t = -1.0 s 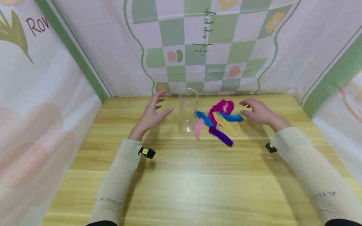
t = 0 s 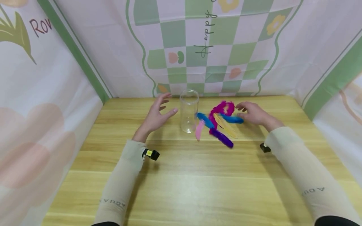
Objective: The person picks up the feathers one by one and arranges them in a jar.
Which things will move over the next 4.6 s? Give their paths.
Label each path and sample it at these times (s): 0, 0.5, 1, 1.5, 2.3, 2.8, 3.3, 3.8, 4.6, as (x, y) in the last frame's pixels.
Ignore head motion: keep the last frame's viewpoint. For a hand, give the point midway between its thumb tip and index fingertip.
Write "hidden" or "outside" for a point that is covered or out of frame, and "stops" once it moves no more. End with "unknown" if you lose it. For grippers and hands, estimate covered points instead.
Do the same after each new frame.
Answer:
left hand: (181, 101) (183, 102) (185, 101) (186, 99) (189, 100) (192, 100) (194, 100) stops
right hand: (244, 111) (242, 112) (241, 114) (240, 114) (239, 117) stops

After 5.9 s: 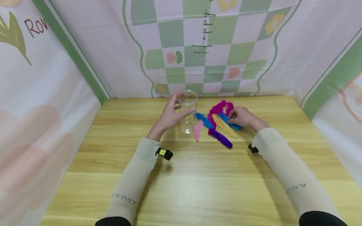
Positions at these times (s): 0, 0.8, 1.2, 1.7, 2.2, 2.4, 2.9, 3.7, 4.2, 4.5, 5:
right hand: (236, 120) (237, 121) (236, 122) (237, 121) (237, 121) (238, 121) (238, 120) (239, 120) (240, 119) (241, 117) (240, 114)

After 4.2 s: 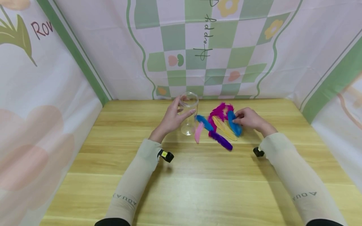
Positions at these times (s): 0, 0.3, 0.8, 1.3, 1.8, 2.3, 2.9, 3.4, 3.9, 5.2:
blue feather: (233, 123) (234, 122) (233, 119) (232, 117) (231, 117) (230, 115) (229, 114) (227, 113) (226, 113) (223, 108)
right hand: (240, 121) (241, 119) (240, 116) (239, 115) (239, 114) (237, 114) (237, 112) (235, 111) (234, 111) (230, 106)

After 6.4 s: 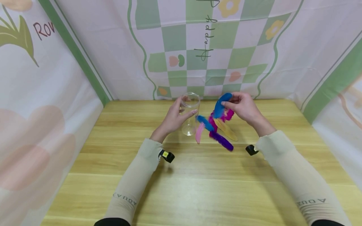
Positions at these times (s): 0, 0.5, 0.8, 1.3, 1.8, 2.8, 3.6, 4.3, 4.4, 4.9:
blue feather: (221, 104) (220, 104) (219, 104) (218, 104) (217, 103) (215, 101) (212, 98) (213, 93) (213, 92) (214, 87)
right hand: (229, 103) (229, 103) (229, 103) (229, 103) (228, 102) (225, 100) (222, 98) (225, 93) (226, 92) (226, 87)

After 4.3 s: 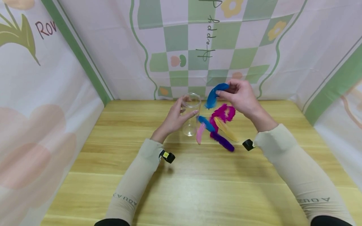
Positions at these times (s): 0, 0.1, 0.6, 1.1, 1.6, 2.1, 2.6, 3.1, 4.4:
blue feather: (214, 94) (215, 92) (216, 87) (215, 83) (212, 83) (209, 85) (207, 86) (205, 89) (198, 99)
right hand: (227, 94) (227, 93) (227, 88) (226, 83) (224, 82) (220, 84) (219, 85) (217, 88) (210, 98)

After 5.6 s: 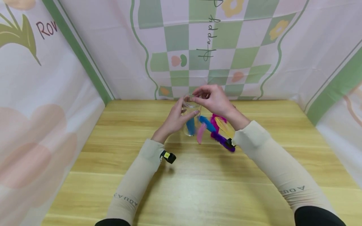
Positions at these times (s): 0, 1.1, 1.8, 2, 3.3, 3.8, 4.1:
right hand: (200, 98) (204, 99) (207, 100) (208, 100) (222, 101) (226, 101) (228, 101)

